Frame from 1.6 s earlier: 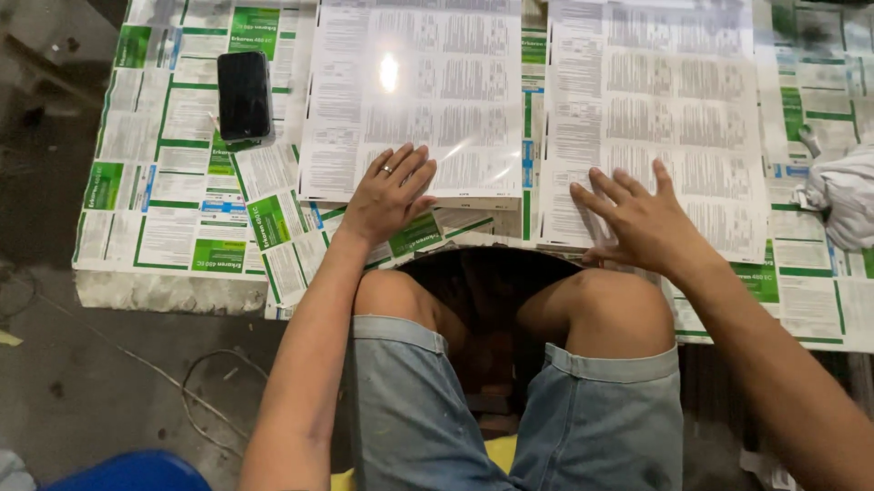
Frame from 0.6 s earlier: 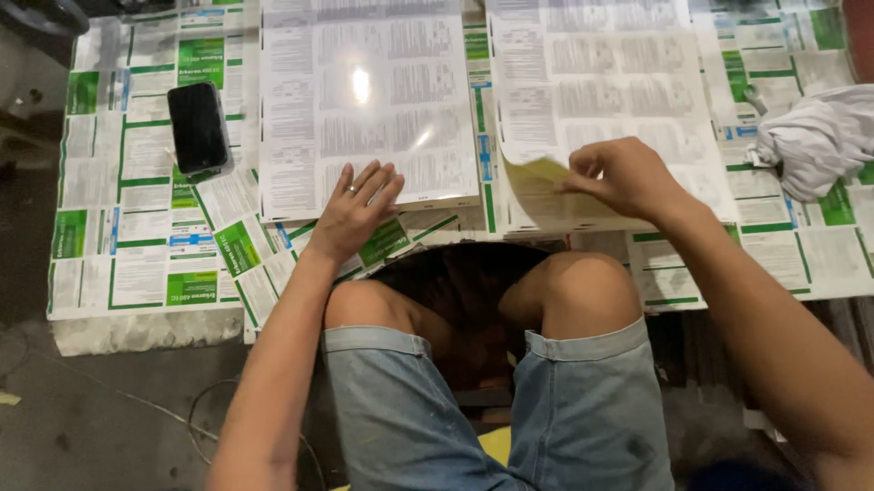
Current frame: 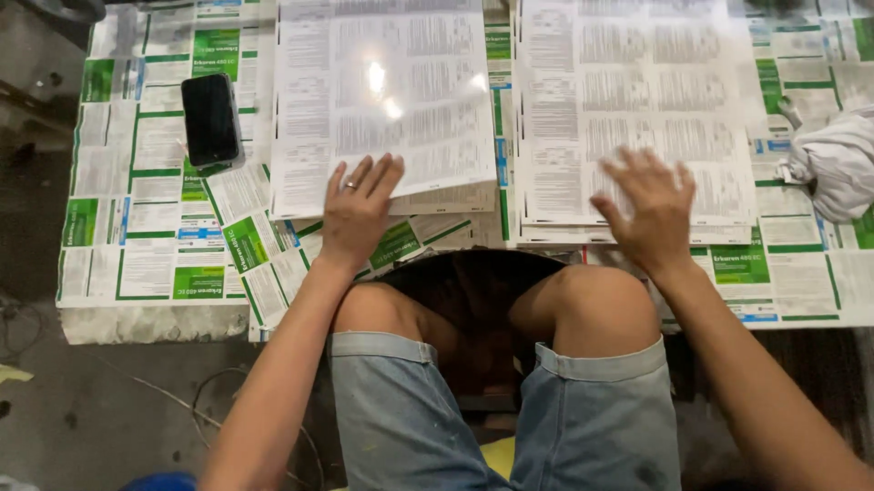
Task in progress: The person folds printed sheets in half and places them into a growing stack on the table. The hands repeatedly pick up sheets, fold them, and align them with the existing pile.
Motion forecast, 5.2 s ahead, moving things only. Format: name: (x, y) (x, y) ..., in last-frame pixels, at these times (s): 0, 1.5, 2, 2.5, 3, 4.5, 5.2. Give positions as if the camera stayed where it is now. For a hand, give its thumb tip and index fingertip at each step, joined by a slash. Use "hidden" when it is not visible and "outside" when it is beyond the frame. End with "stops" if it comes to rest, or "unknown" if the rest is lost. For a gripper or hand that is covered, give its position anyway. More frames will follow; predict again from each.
glossy printed sheet: (382, 79) (390, 27) (394, 14) hidden hidden hidden hidden
white printed sheet: (628, 98) (620, 77) (626, 84) (614, 9) outside hidden hidden
glossy printed sheet: hidden (369, 84) (369, 84) (369, 84) (369, 84) (365, 65) (380, 72)
white printed sheet: hidden hidden hidden (619, 182) (619, 182) (639, 73) (632, 87)
left hand: (385, 196)/(397, 162) (416, 129)/(421, 87) (434, 182)/(425, 135) (438, 208)/(423, 152) (434, 207)/(422, 158) (396, 176)/(404, 154) (409, 195)/(419, 164)
right hand: (591, 199)/(604, 162) (604, 210)/(616, 176) (585, 211)/(601, 149) (573, 130)/(590, 73) (564, 240)/(567, 150) (585, 220)/(579, 176) (591, 206)/(615, 166)

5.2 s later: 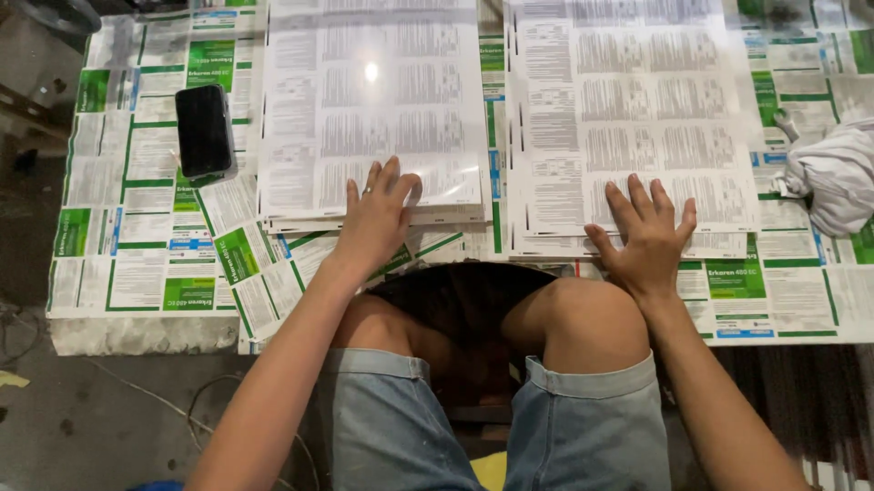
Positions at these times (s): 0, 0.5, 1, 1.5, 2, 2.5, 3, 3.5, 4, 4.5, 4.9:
glossy printed sheet: (371, 93) (373, 34) (363, 3) (363, 3) hidden hidden hidden hidden hidden hidden hidden
white printed sheet: (628, 109) (628, 99) (620, 89) (597, 42) outside outside outside hidden hidden hidden hidden
glossy printed sheet: hidden (362, 103) (362, 103) (362, 103) (362, 103) (365, 114) (347, 113) (366, 111) (369, 92) (378, 61) (380, 34)
white printed sheet: hidden hidden hidden hidden (613, 190) (613, 190) (644, 150) (644, 145) (654, 144) (657, 131) (644, 122)
left hand: (402, 213)/(412, 182) (414, 132)/(419, 97) (405, 237)/(398, 188) (398, 225)/(391, 193) (396, 226)/(392, 197) (380, 218)/(385, 201) (358, 222)/(362, 204) (368, 216)/(372, 213) (369, 189)/(383, 169) (376, 176)/(398, 156) (399, 124)/(408, 108)
right hand: (587, 227)/(611, 187) (590, 226)/(616, 189) (587, 257)/(612, 198) (565, 202)/(593, 140) (562, 146)/(590, 87) (574, 271)/(563, 207) (599, 235)/(595, 224) (593, 254)/(590, 237) (596, 251)/(593, 230) stops

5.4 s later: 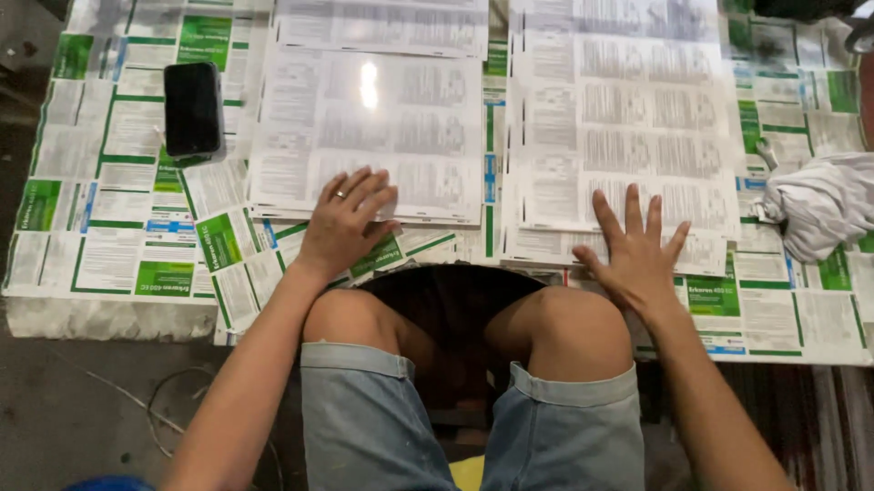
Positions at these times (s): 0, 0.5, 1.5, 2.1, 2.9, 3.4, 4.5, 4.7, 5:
white printed sheet: (621, 112) (603, 41) hidden hidden hidden hidden hidden hidden hidden
glossy printed sheet: (371, 116) (371, 116) (379, 80) (382, 81) (387, 37) hidden hidden hidden hidden
white printed sheet: hidden (605, 217) (660, 77) (618, 129) (623, 128) (613, 74) hidden hidden hidden
glossy printed sheet: hidden hidden (388, 102) (388, 102) (388, 102) (388, 102) (371, 63) (377, 81) (382, 84)
white printed sheet: hidden hidden (604, 200) (604, 200) (604, 200) (604, 200) (647, 89) (652, 113) (642, 135)
left hand: (395, 225)/(391, 189) (394, 219)/(392, 196) (356, 182)/(370, 150) (390, 195)/(402, 169) (425, 165)/(421, 122) (417, 218)/(418, 173) (366, 151)/(376, 116) (399, 196)/(413, 171) (398, 203)/(413, 177)
right hand: (573, 250)/(598, 194) (566, 169)/(589, 114) (684, 162)/(667, 152) (585, 243)/(600, 211) (571, 246)/(600, 195) (557, 173)/(582, 119) (630, 181)/(620, 159) (578, 241)/(569, 211) (583, 243)/(602, 202)

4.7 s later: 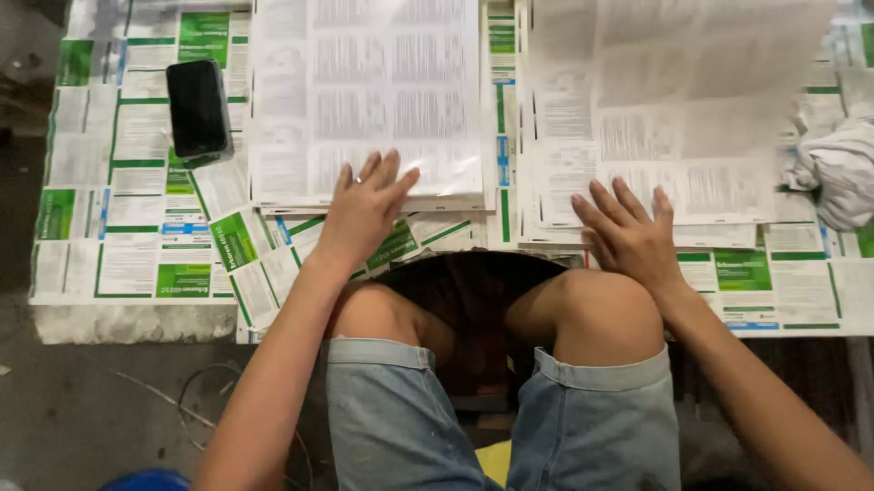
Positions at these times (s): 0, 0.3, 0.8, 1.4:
glossy printed sheet: (366, 75) (372, 77) (375, 40) outside
white printed sheet: (669, 89) (658, 113) (651, 106) (633, 75)
left hand: (400, 193)/(413, 166) (400, 200)/(414, 171) (405, 149)/(418, 121) (413, 176)/(412, 132)
right hand: (592, 229)/(581, 198) (597, 231)/(617, 186) (592, 231)/(607, 186) (587, 223)/(609, 165)

